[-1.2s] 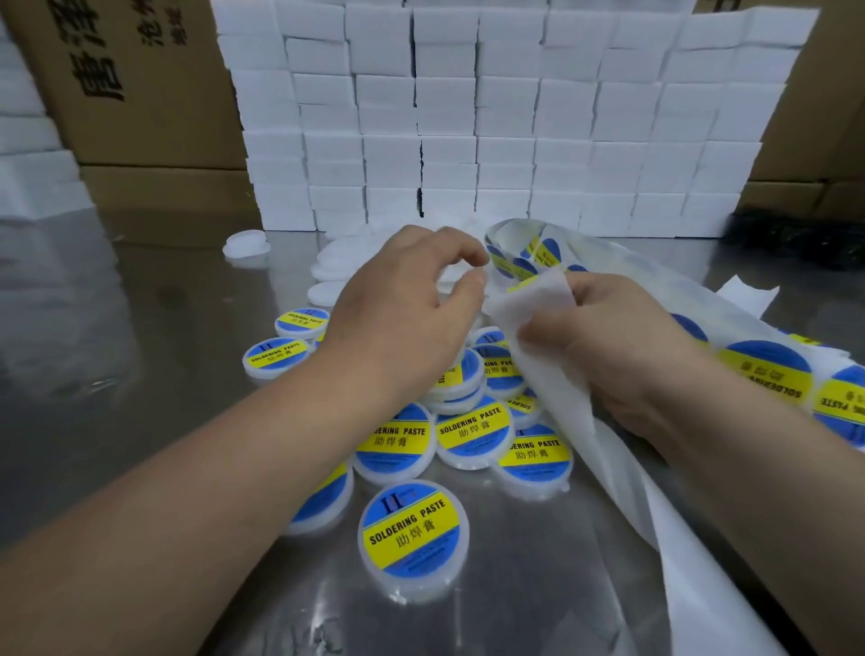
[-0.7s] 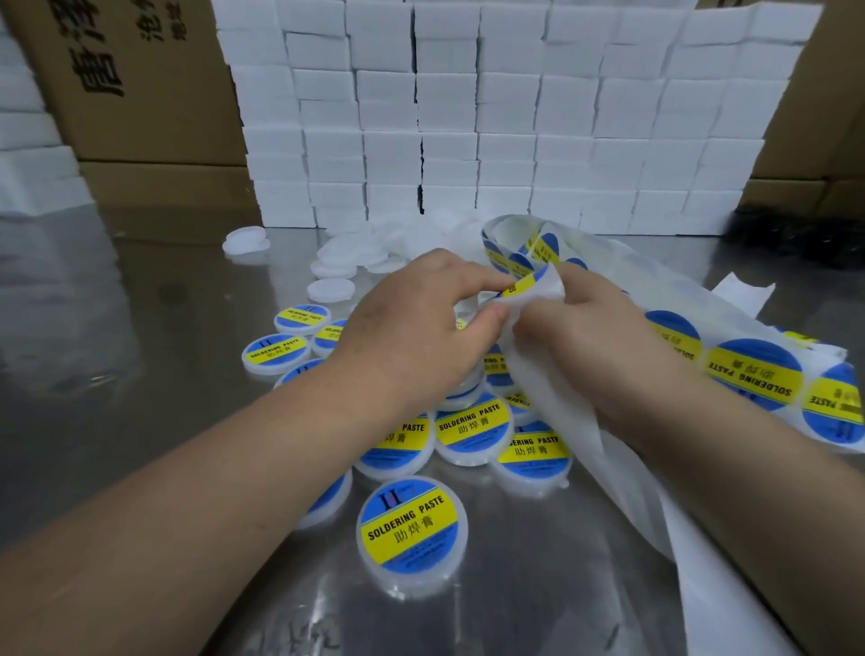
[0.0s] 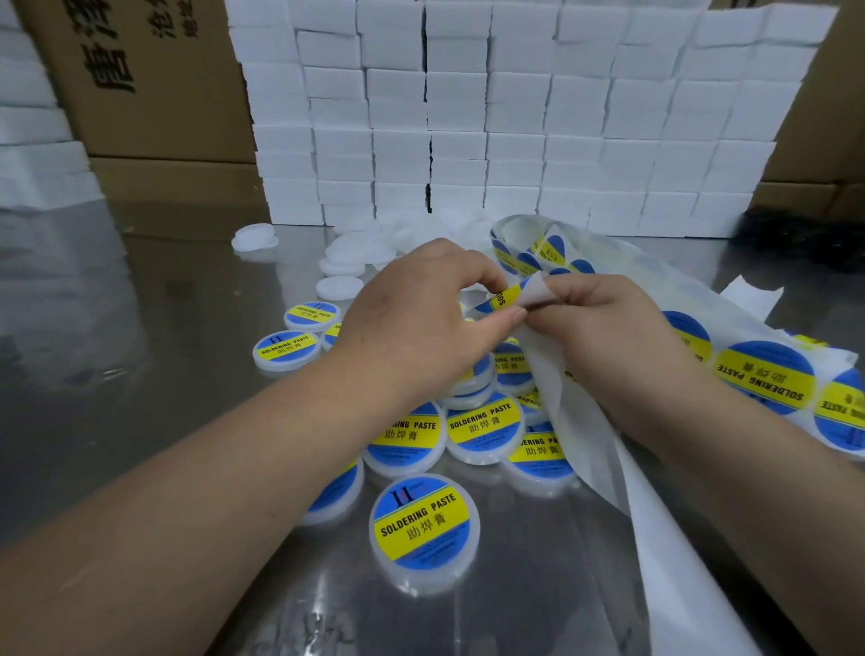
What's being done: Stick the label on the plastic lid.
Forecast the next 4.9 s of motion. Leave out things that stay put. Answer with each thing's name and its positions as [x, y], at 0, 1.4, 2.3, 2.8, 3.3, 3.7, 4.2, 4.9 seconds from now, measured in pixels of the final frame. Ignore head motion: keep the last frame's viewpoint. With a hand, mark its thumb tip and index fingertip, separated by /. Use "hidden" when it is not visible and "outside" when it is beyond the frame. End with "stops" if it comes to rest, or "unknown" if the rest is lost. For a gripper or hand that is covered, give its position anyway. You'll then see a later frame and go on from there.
white plastic lid: hidden hidden [439, 269] [421, 272] [464, 270] [468, 260] [484, 269] [489, 273]
round blue and yellow label: [501, 299] [505, 266] [475, 288] [479, 267] [481, 273] [485, 274] [490, 271] [492, 277]
long backing strip of labels: [554, 338] [557, 346] [551, 363] stops
left hand: [530, 306]/[517, 291] [486, 238]/[451, 225] [436, 216]/[476, 215] [436, 206]/[434, 232] [461, 247]/[477, 213] [452, 241]/[476, 199] [477, 247]/[488, 207] [485, 259]/[500, 216]
right hand: [516, 308]/[483, 318] [540, 238]/[514, 303] [492, 289]/[492, 305] [494, 278]/[503, 293] [492, 282]/[497, 303] [501, 280]/[502, 299] [506, 274]/[522, 307] [508, 276]/[526, 314]

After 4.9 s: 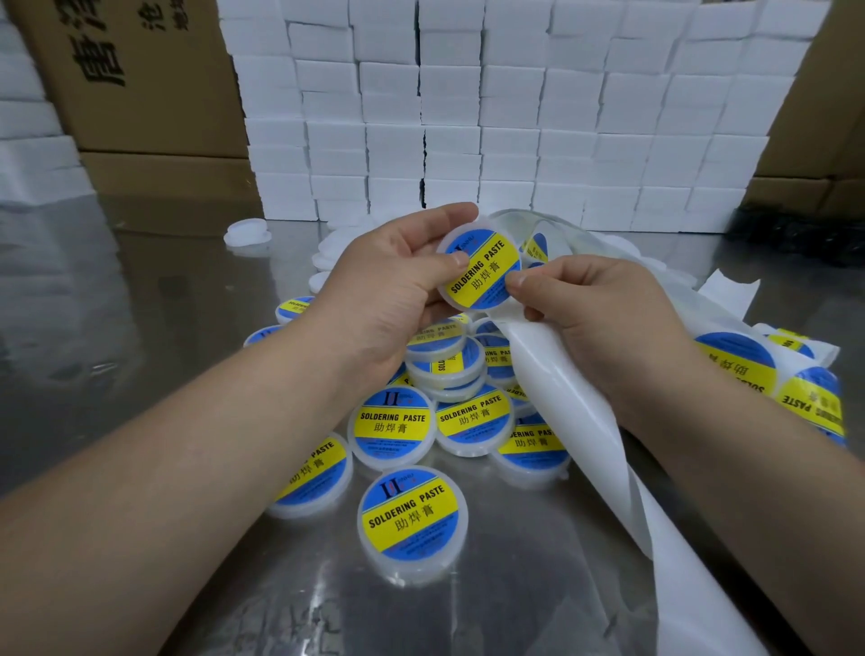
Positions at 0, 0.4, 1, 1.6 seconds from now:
white plastic lid: [478, 265] [475, 244] [456, 279] hidden
round blue and yellow label: [481, 269] [476, 247] [457, 280] hidden
long backing strip of labels: [543, 352] [540, 347] [541, 345] [693, 297]
left hand: [475, 251]/[489, 208] [465, 226]/[483, 180] [438, 247]/[478, 215] [404, 260]/[415, 282]
right hand: [498, 268]/[514, 306] [506, 249]/[535, 305] [514, 247]/[514, 304] [623, 268]/[663, 244]

